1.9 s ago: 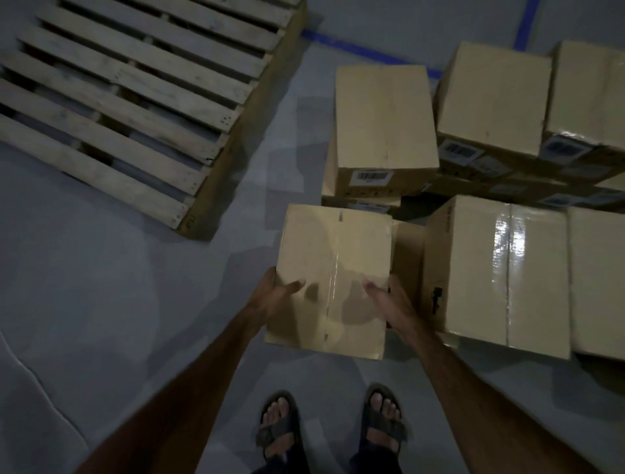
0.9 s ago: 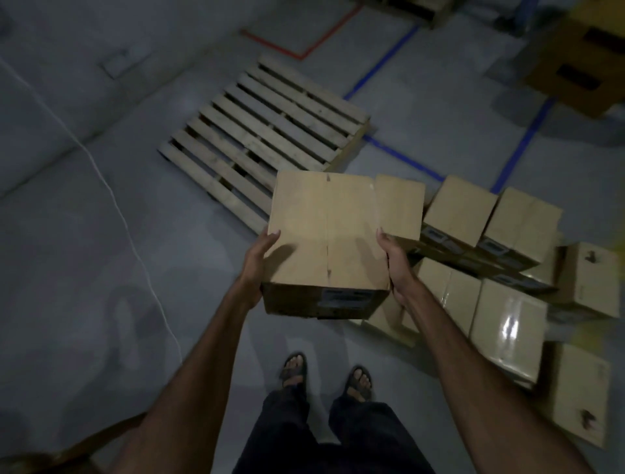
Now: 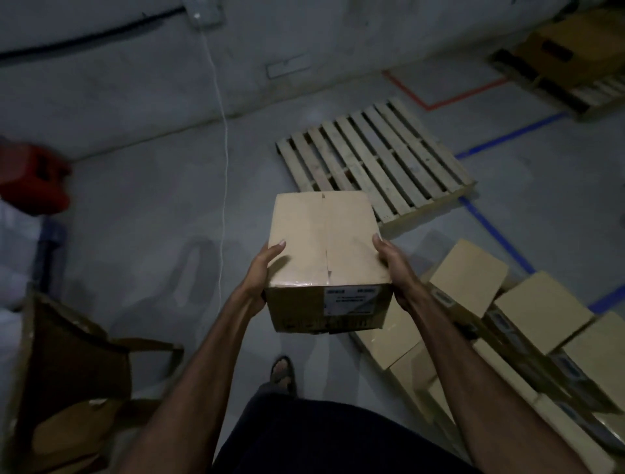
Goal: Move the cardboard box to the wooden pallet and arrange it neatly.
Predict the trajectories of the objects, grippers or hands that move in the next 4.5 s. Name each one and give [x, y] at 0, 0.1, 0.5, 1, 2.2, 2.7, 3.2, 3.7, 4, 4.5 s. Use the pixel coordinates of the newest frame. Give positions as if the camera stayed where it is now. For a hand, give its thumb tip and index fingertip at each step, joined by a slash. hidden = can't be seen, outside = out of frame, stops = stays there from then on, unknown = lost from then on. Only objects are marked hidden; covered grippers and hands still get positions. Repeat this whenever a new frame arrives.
small cardboard box with white label: [326, 260] [315, 254] [272, 213] [244, 176] [227, 76] [232, 55] [256, 29] [284, 18] [292, 18] [315, 41]
left hand: [286, 243]/[289, 244] [274, 239]/[278, 239] [234, 197]/[241, 203] [207, 160]/[216, 170] [204, 63]/[209, 77] [213, 44]/[218, 55] [241, 18]/[244, 23] [273, 8]/[278, 16] [286, 3]/[292, 12] [310, 31]/[314, 35]
right hand: [371, 234]/[364, 236] [356, 226]/[352, 228] [306, 183]/[309, 188] [270, 146]/[278, 153] [245, 54]/[248, 64] [251, 39]/[254, 46] [275, 18]/[278, 26] [301, 12]/[302, 19] [307, 14]/[311, 26] [324, 39]/[329, 48]

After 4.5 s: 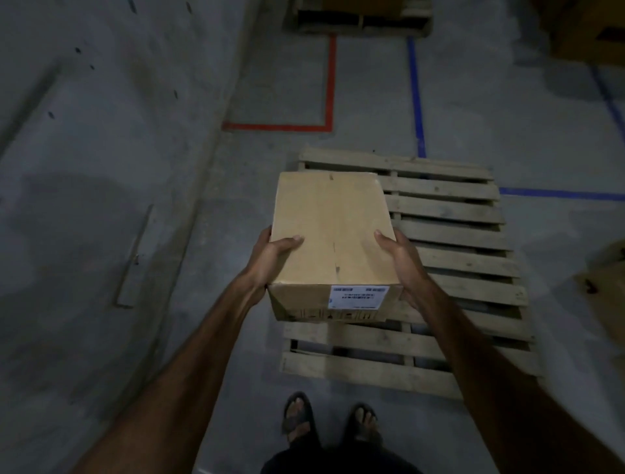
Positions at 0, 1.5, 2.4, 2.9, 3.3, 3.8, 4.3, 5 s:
small cardboard box with white label: [334, 245] [320, 261] [319, 260] [319, 260] [318, 262] stops
left hand: [302, 238]/[295, 229] [299, 259]/[293, 254] stops
right hand: [373, 231]/[373, 229] [340, 261]/[348, 253] [339, 262]/[348, 254] [339, 263]/[348, 255] [338, 268]/[349, 260] [339, 268]/[348, 260] [338, 268]/[348, 259] [330, 263]/[345, 251]

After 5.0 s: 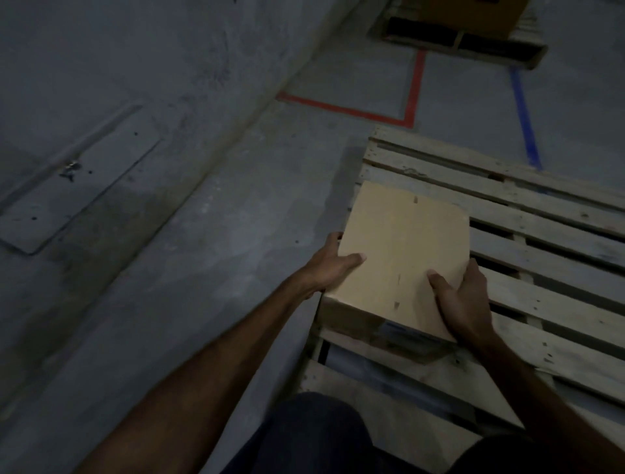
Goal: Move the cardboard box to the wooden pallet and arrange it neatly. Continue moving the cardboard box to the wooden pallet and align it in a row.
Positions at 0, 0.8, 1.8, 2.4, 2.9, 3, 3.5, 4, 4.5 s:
small cardboard box with white label: [398, 269] [399, 266] [383, 259] stops

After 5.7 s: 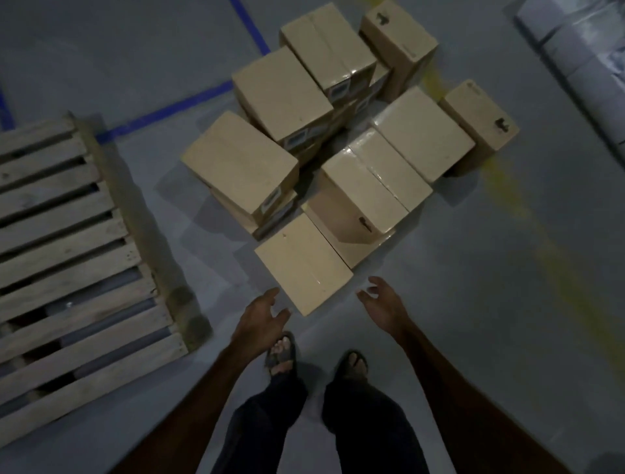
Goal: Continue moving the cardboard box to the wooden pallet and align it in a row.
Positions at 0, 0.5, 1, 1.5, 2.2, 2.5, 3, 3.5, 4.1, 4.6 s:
taped cardboard box with barcode: [304, 264] [304, 264] [298, 270] [299, 270] [259, 327] [133, 447] outside outside outside outside
left hand: [289, 308]/[276, 288] [287, 284]/[275, 280] [285, 286]/[280, 288] [282, 273]/[277, 272] [199, 382]/[202, 356] outside outside unknown
right hand: [357, 289]/[368, 278] [346, 275]/[352, 276] [335, 279]/[340, 288] [312, 259]/[317, 259] [298, 302]/[293, 292] [150, 451]/[154, 425] outside outside unknown

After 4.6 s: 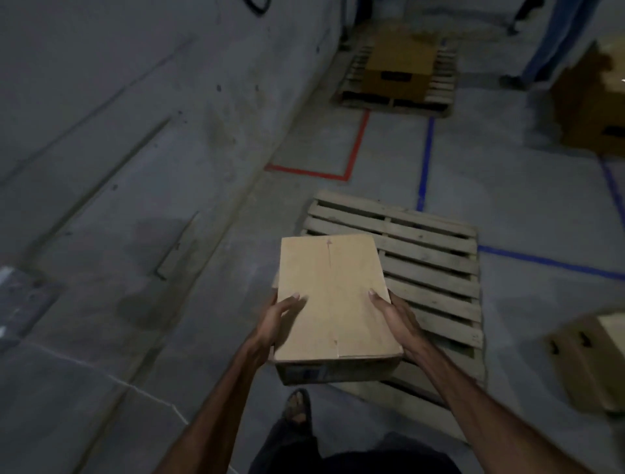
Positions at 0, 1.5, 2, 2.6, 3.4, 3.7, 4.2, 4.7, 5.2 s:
taped cardboard box with barcode: [334, 306] [357, 277] [352, 287] stops
left hand: [303, 297]/[302, 295] [339, 278]/[334, 272] [336, 284]/[327, 275] [339, 278]/[332, 266] [346, 260]/[334, 253] [346, 260]/[337, 249] [310, 258]/[299, 248] [293, 269]/[283, 258] [292, 271]/[283, 259]
right hand: [371, 288]/[369, 290] [372, 276]/[376, 278] [369, 287]/[374, 286] [365, 287]/[376, 283] [349, 314]/[370, 286] [349, 314]/[370, 286] [365, 289]/[372, 285] [364, 294]/[371, 287] [363, 297]/[371, 289]

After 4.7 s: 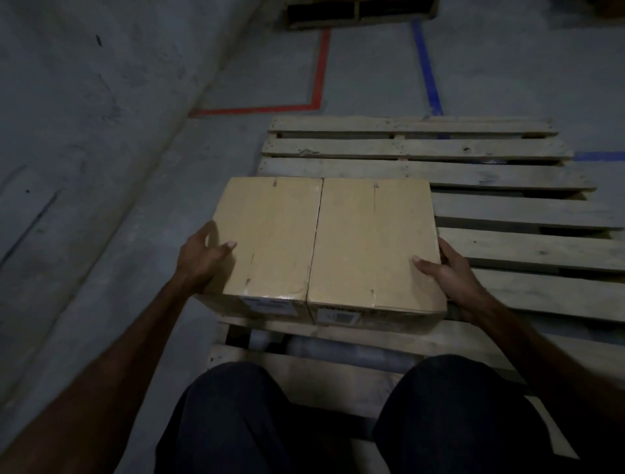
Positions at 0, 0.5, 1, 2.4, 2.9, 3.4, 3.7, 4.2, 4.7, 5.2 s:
small cardboard box with white label: [262, 246] [262, 250] [261, 250] [250, 234] [250, 234] [250, 234] [250, 234] [250, 234] hidden hidden
left hand: [234, 241]/[209, 223] [232, 245]/[208, 225] [232, 246]/[207, 225] [386, 258]/[362, 228] unknown
right hand: [413, 258]/[422, 240] [413, 266]/[423, 245] [412, 264]/[423, 243] [535, 260]/[570, 232] unknown

